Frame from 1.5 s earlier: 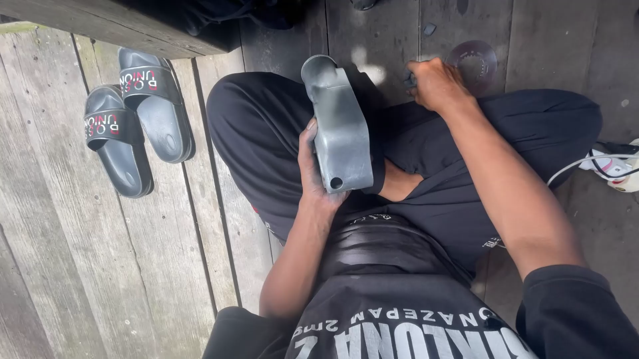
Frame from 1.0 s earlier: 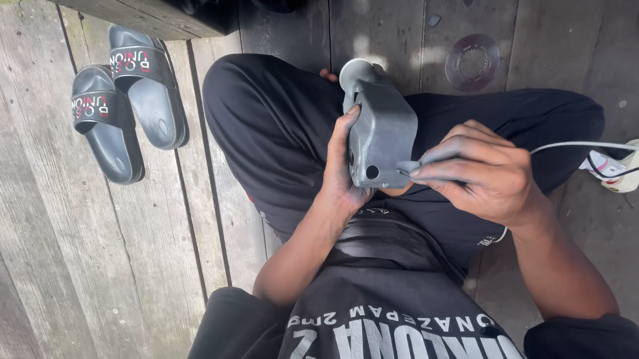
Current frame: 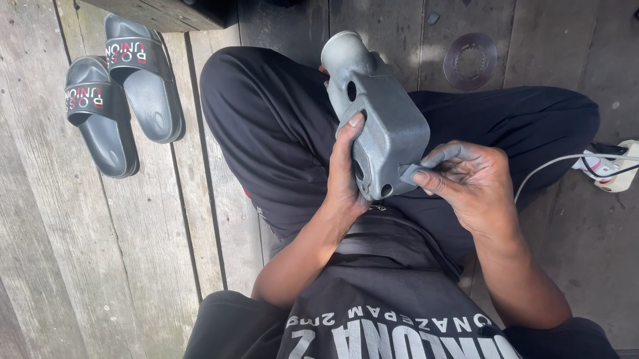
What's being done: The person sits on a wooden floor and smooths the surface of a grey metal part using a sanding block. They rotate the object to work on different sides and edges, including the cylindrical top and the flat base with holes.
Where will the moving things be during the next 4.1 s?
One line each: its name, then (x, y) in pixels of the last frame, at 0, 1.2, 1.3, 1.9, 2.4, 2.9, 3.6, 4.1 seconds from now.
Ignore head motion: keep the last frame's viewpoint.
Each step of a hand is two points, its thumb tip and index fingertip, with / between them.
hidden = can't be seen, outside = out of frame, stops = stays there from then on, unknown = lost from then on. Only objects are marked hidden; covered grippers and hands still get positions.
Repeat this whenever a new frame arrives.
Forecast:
grey metal housing with cylindrical neck: (379, 120) (388, 123) (386, 126) (390, 133) (392, 132) (388, 134) (385, 140) (391, 143)
small grey sanding piece: (410, 175) (399, 181) (415, 163) hidden hidden hidden hidden hidden
left hand: (357, 111)/(368, 117) (361, 117)/(382, 126) (361, 117)/(381, 127) (363, 116)/(390, 130) (367, 120)/(384, 138) (367, 122)/(385, 137) (360, 120)/(387, 135) (365, 122)/(392, 142)
right hand: (416, 181)/(426, 171) (387, 185)/(404, 147) (412, 162)/(442, 120) (397, 177)/(429, 133) (395, 180)/(429, 138) (395, 184)/(434, 145) (411, 145)/(450, 126) (382, 183)/(423, 147)

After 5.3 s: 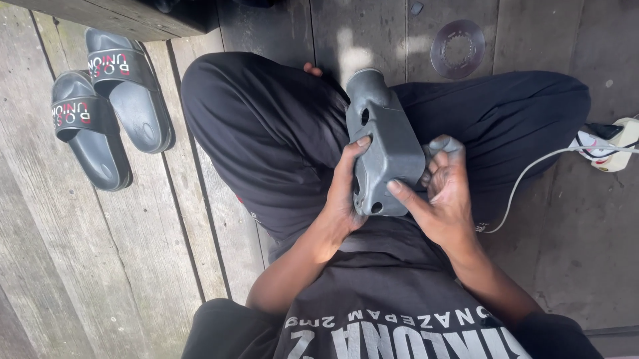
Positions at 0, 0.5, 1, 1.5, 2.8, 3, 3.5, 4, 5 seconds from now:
grey metal housing with cylindrical neck: (384, 145) (382, 148) (383, 150) (376, 130) (391, 134) (396, 129) (380, 127) (372, 126) (367, 108)
left hand: (360, 134)/(382, 146) (361, 139)/(377, 153) (361, 139)/(379, 153) (353, 103)/(375, 125) (383, 146)/(380, 151) (385, 146)/(379, 148) (361, 137)/(381, 125) (350, 121)/(374, 116) (340, 103)/(363, 101)
right hand: (386, 186)/(427, 144) (395, 192)/(438, 146) (393, 191)/(436, 148) (386, 137)/(410, 111) (397, 188)/(436, 151) (386, 186)/(442, 148) (400, 183)/(405, 177) (379, 194)/(388, 154) (359, 201)/(387, 138)

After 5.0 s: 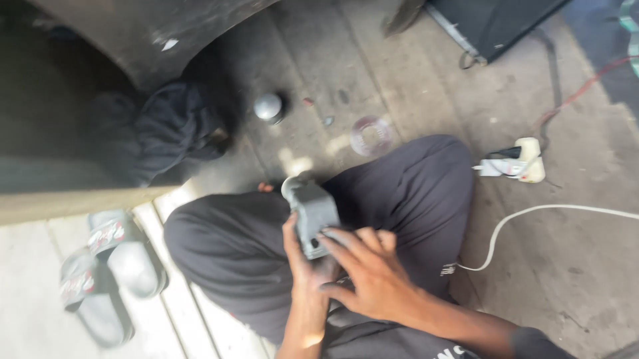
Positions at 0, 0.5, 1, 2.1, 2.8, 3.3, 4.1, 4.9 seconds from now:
grey metal housing with cylindrical neck: (315, 214) (320, 218) (322, 226) (341, 246) (343, 255) (313, 234) (308, 207) (319, 211)
left hand: (291, 219)/(312, 210) (301, 220)/(321, 207) (299, 221)/(321, 211) (314, 247)/(338, 240) (317, 254)/(353, 244) (295, 242)/(313, 222) (285, 220)/(303, 209) (299, 211)/(322, 214)
right hand: (320, 291)/(321, 236) (341, 294)/(333, 237) (352, 289)/(334, 229) (382, 340)/(346, 272) outside/(356, 304) (358, 324)/(342, 246) (313, 256)/(313, 204) (320, 274)/(320, 215)

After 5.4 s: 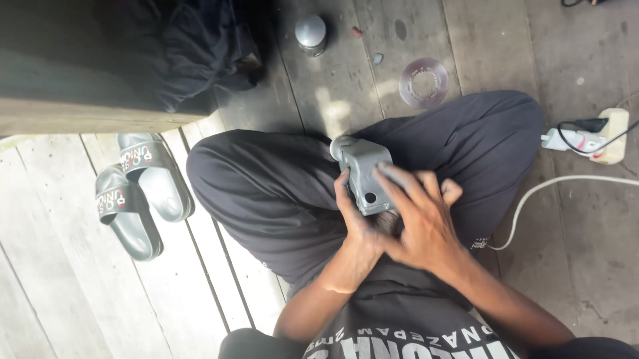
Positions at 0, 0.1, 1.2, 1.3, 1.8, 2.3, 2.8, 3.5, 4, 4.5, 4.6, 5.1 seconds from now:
grey metal housing with cylindrical neck: (365, 174) (369, 176) (373, 183) (370, 183) (371, 185) (374, 184) (366, 182) (365, 182) (363, 176) (370, 181) (373, 180) (372, 175)
small grey sanding piece: hidden hidden hidden hidden hidden hidden hidden hidden hidden (385, 200) (390, 205) (399, 218)
left hand: (346, 177)/(376, 182) (345, 176)/(376, 180) (347, 178)/(382, 182) (341, 179)/(375, 184) (345, 177)/(379, 183) (345, 178)/(375, 183) (336, 179)/(365, 176) (335, 181)/(361, 179) (332, 177)/(362, 175) (341, 178)/(362, 180) (343, 179)/(363, 184) (341, 182)/(358, 187)
right hand: (359, 236)/(373, 173) (366, 256)/(376, 193) (387, 271)/(362, 207) (399, 271)/(374, 208) (385, 275)/(364, 210) (399, 277)/(384, 212) (377, 277)/(365, 211) (390, 247)/(375, 200) (374, 235)/(366, 219) (385, 206)/(383, 199) (390, 212)/(389, 208) (393, 216)/(394, 218)

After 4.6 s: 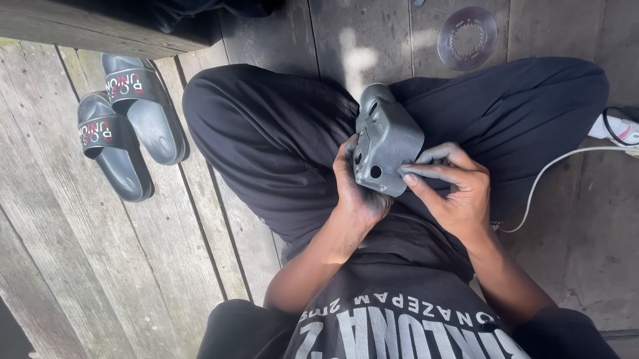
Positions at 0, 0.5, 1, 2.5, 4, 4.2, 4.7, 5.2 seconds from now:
grey metal housing with cylindrical neck: (386, 140) (390, 132) (392, 133) (387, 135) (378, 130) (379, 132) (382, 131) (371, 122)
small grey sanding piece: (405, 169) (412, 184) (434, 163) (434, 170) (426, 160) (427, 168) (418, 166) hidden
left hand: (354, 134)/(375, 143) (353, 137)/(371, 145) (352, 136)/(376, 145) (348, 145)/(369, 159) (339, 140)/(360, 143) (338, 141)/(360, 148) (341, 140)/(370, 145) (343, 108)/(371, 112)
right hand: (405, 177)/(404, 171) (406, 181)/(405, 183) (434, 160)/(423, 191) (438, 159)/(426, 196) (428, 151)/(415, 178) (428, 161)/(418, 191) (411, 167)/(418, 199) (404, 151)/(421, 174)

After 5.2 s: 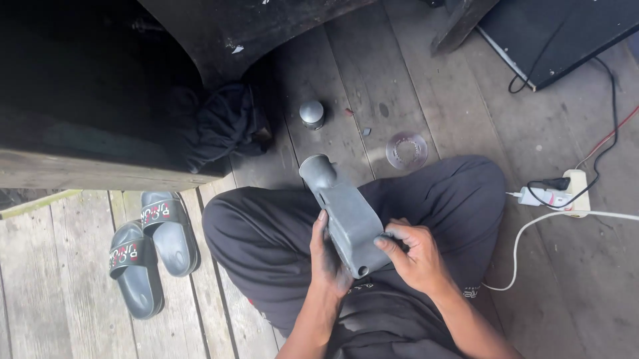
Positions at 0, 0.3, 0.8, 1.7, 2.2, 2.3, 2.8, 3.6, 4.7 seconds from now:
grey metal housing with cylindrical neck: (346, 216) (338, 214) (338, 207) (343, 217) (350, 212) (354, 208) (362, 216) (359, 216) (355, 235)
small grey sanding piece: hidden hidden hidden (382, 232) (374, 267) (374, 268) (370, 270) (378, 277) (406, 261)
left hand: (324, 208)/(347, 209) (314, 219)/(339, 204) (316, 197)/(334, 197) (312, 211)/(339, 210) (326, 201)/(346, 207) (324, 201)/(346, 202) (343, 198)/(354, 211) (330, 208)/(350, 225) (328, 259)/(341, 244)
right hand: (371, 235)/(390, 252) (372, 239)/(381, 245) (376, 237)/(393, 257) (381, 225)/(396, 258) (367, 268)/(390, 271) (368, 275)/(388, 271) (356, 271)/(372, 251) (368, 283)/(413, 205) (408, 251)/(416, 278)

